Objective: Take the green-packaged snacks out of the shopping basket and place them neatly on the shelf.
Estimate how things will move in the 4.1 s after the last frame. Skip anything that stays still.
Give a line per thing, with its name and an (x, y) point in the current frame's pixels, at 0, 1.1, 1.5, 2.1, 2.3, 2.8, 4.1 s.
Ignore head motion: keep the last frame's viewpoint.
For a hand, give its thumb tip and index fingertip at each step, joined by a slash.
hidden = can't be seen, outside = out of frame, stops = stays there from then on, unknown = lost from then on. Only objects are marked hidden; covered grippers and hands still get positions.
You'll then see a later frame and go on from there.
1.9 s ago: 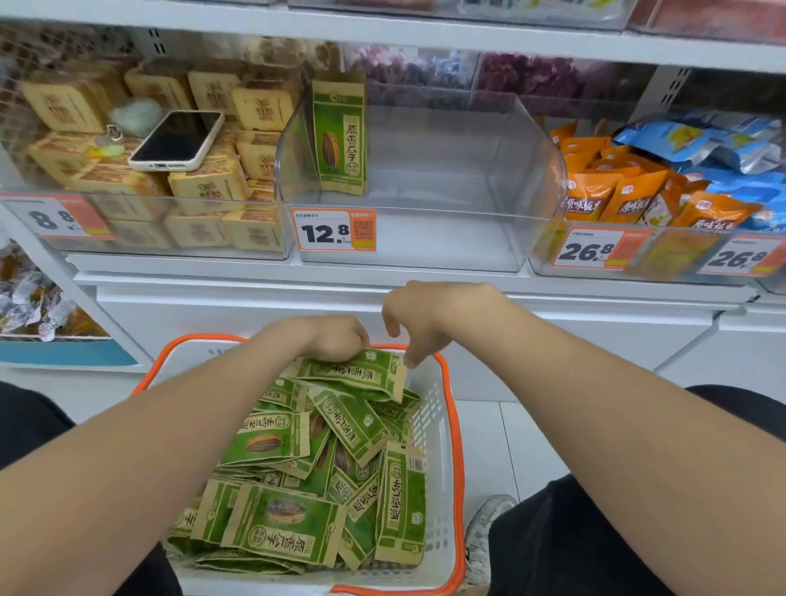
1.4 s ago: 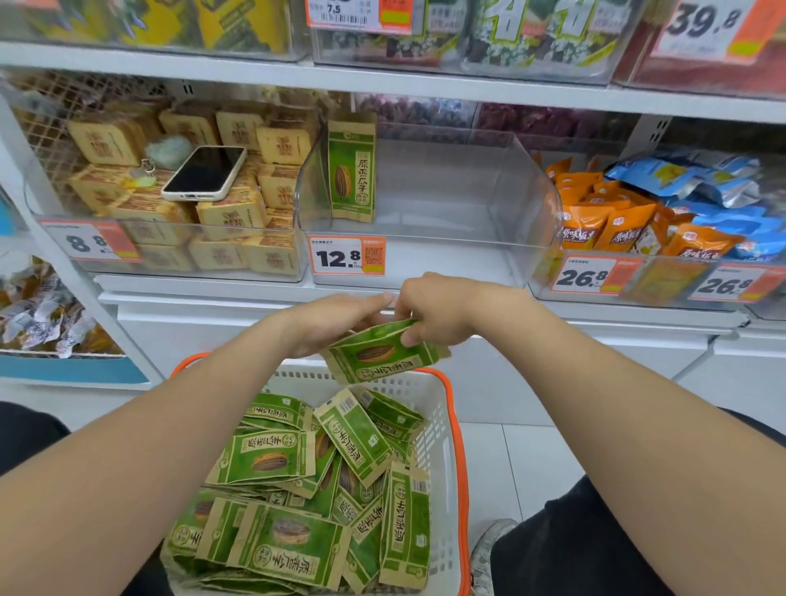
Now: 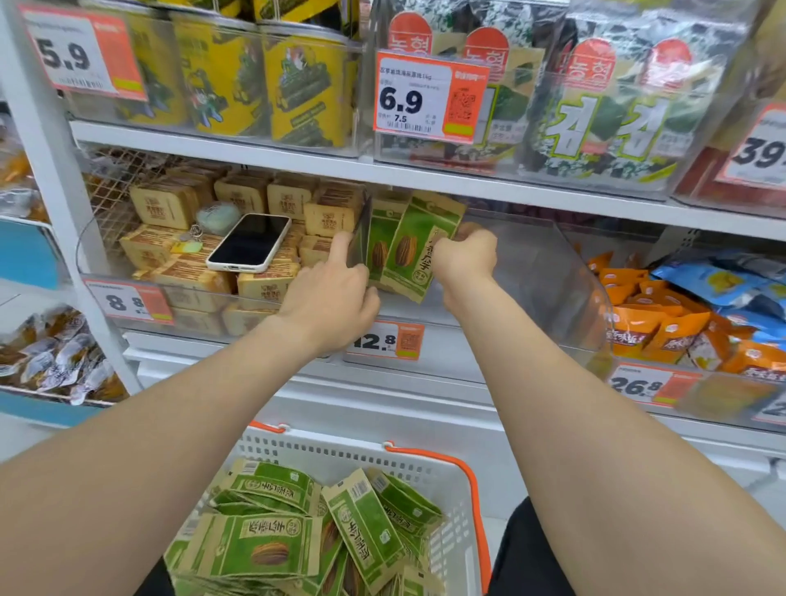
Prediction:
green sunflower seed packet: (420, 246) (389, 250) stops
green sunflower seed packet: (420, 584) (420, 584) (420, 584) (420, 584) (420, 584) outside (443, 475)
left hand: (372, 287)/(354, 290) (371, 286)/(358, 290) (380, 285)/(361, 274) (393, 398)/(378, 403) (390, 503)/(377, 493) outside (424, 416)/(422, 457)
right hand: (440, 241)/(446, 236) (390, 238)/(401, 260) (392, 252)/(412, 277) (412, 352)/(412, 338) (427, 451)/(424, 439) (486, 563)/(456, 552) (446, 445)/(455, 432)

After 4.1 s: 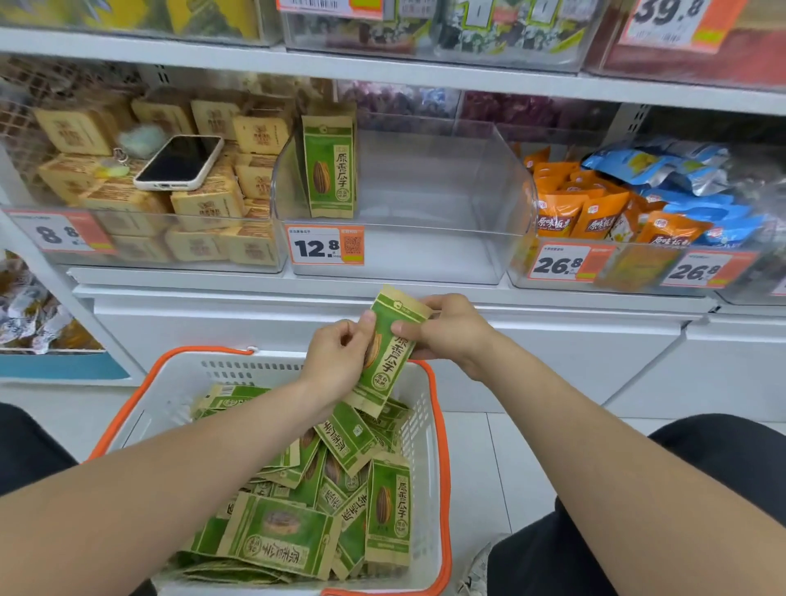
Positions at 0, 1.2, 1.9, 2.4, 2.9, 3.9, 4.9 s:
green sunflower seed packet: (387, 350) (352, 157) (329, 173) stops
left hand: (371, 310)/(374, 347) (286, 144)/(304, 151) (290, 191)/(306, 195) (289, 192)/(302, 180) (287, 194)/(299, 169) (325, 285)/(318, 286) (321, 403)/(331, 405)
right hand: (394, 332)/(402, 323) (358, 133)/(374, 156) (339, 177)/(352, 165) (342, 164)/(360, 165) (341, 158)/(356, 171) (344, 231)/(333, 227) (358, 369)/(348, 363)

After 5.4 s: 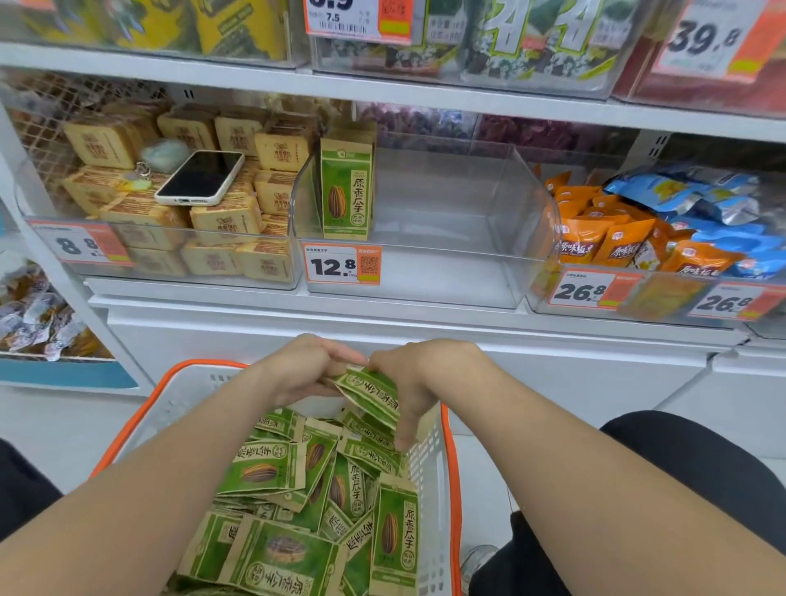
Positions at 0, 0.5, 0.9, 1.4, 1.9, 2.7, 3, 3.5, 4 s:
green sunflower seed packet: (372, 396) (375, 354) (352, 303) (353, 232) (390, 171) (347, 193) stops
left hand: (339, 375)/(363, 367) (359, 311)/(365, 360) (317, 247)/(338, 291) (301, 190)/(325, 219) (321, 190)/(314, 166) (315, 212)/(330, 191) (315, 213)/(321, 194) (330, 234)/(321, 240) (311, 410)/(310, 408)
right hand: (398, 450)/(372, 369) (390, 347)/(405, 336) (349, 270)/(384, 265) (369, 194)/(385, 199) (403, 145)/(406, 173) (348, 205)/(368, 192) (343, 208)/(373, 204) (357, 208)/(348, 214) (366, 381)/(363, 381)

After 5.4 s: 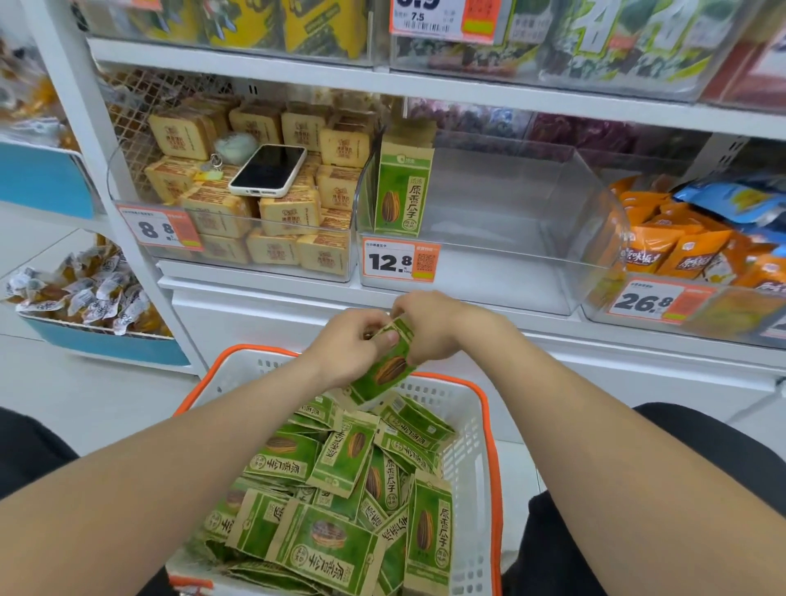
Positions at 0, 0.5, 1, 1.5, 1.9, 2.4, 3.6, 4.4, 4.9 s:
green sunflower seed packet: (382, 362) (414, 295) (435, 288) (454, 200) (446, 179) (412, 201) (397, 192) stops
left hand: (393, 335)/(398, 343) (370, 261)/(353, 269) (390, 233)/(401, 248) (382, 233)/(390, 200) (388, 213)/(378, 199) (380, 210)/(381, 175) (391, 206)/(391, 204) (392, 208)/(393, 185) (401, 213)/(392, 189)
right hand: (408, 360)/(397, 326) (434, 322)/(440, 304) (424, 270)/(428, 271) (485, 166)/(476, 195) (459, 176)/(458, 173) (426, 205)/(424, 207) (398, 218)/(417, 203) (379, 217)/(394, 211) (418, 194)/(434, 202)

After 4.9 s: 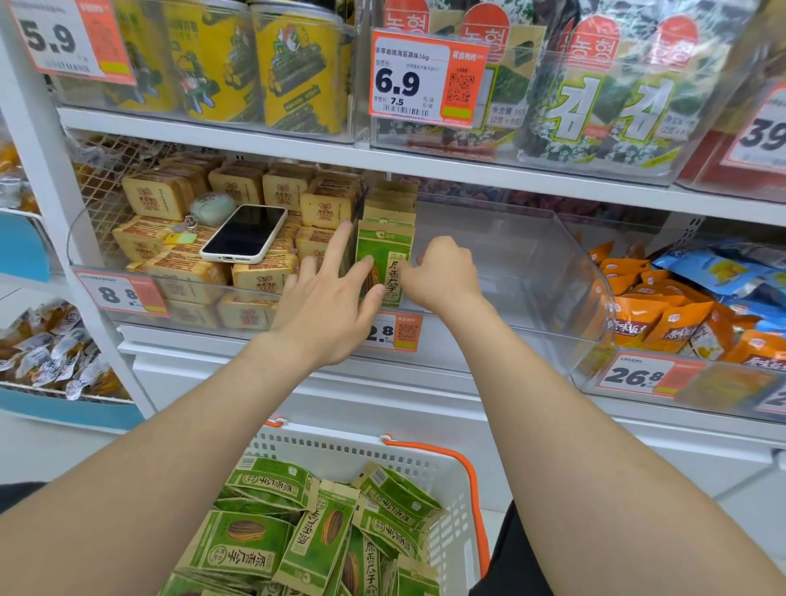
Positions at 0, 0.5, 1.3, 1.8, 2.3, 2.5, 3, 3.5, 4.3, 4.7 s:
green sunflower seed packet: (383, 261) (384, 256) (385, 240) stops
green sunflower seed packet: hidden hidden hidden hidden (348, 512) (347, 474) (377, 382) (400, 300) (394, 270) (393, 281)
left hand: (382, 283)/(373, 256) (374, 282)/(371, 255) (365, 417)/(356, 424) (316, 564)/(349, 528) (333, 587)/(363, 525) (353, 496)/(350, 476) (350, 347)/(358, 383) (369, 279)/(366, 302) (393, 334)/(365, 273) (393, 329)/(370, 279)
right hand: (400, 261)/(416, 269) (405, 270)/(384, 269) (392, 384)/(405, 384) (435, 527)/(430, 535) (406, 516)/(405, 527) (410, 484)/(402, 485) (393, 394)/(390, 397) (433, 279)/(411, 289) (405, 288)/(407, 276) (386, 326)/(390, 318)

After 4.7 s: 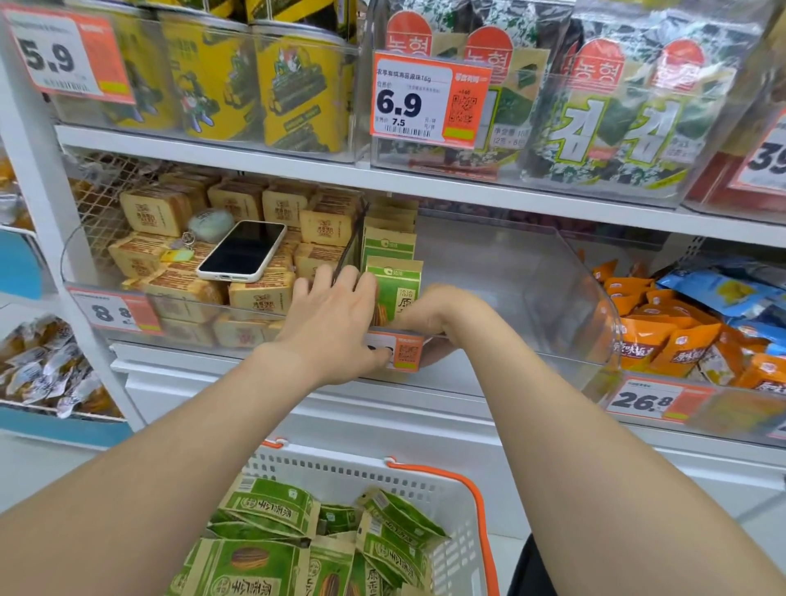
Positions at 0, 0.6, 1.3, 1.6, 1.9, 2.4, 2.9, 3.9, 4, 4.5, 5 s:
green sunflower seed packet: (393, 299) (380, 282) (379, 286) (379, 288) (377, 301) stops
green sunflower seed packet: (394, 551) (394, 551) (394, 551) (394, 551) (394, 551) (394, 551) (394, 552) (394, 555) (391, 550) (406, 535) (385, 393)
left hand: (393, 350)/(370, 298) (391, 352)/(371, 291) (383, 366)/(366, 331) (385, 364)/(364, 326) (391, 365)/(367, 325) (389, 395)/(377, 385) outside/(375, 592) outside outside (387, 485)/(397, 512) (344, 359)/(356, 369)
right hand: (386, 346)/(390, 338) (369, 321)/(377, 298) (357, 314)/(387, 286) (392, 302)/(405, 302) (413, 296)/(417, 302) (421, 396)/(425, 391) (443, 565)/(440, 583) (458, 546)/(450, 549) (465, 543)/(460, 547) (453, 494)/(465, 501) (403, 377)/(419, 399)

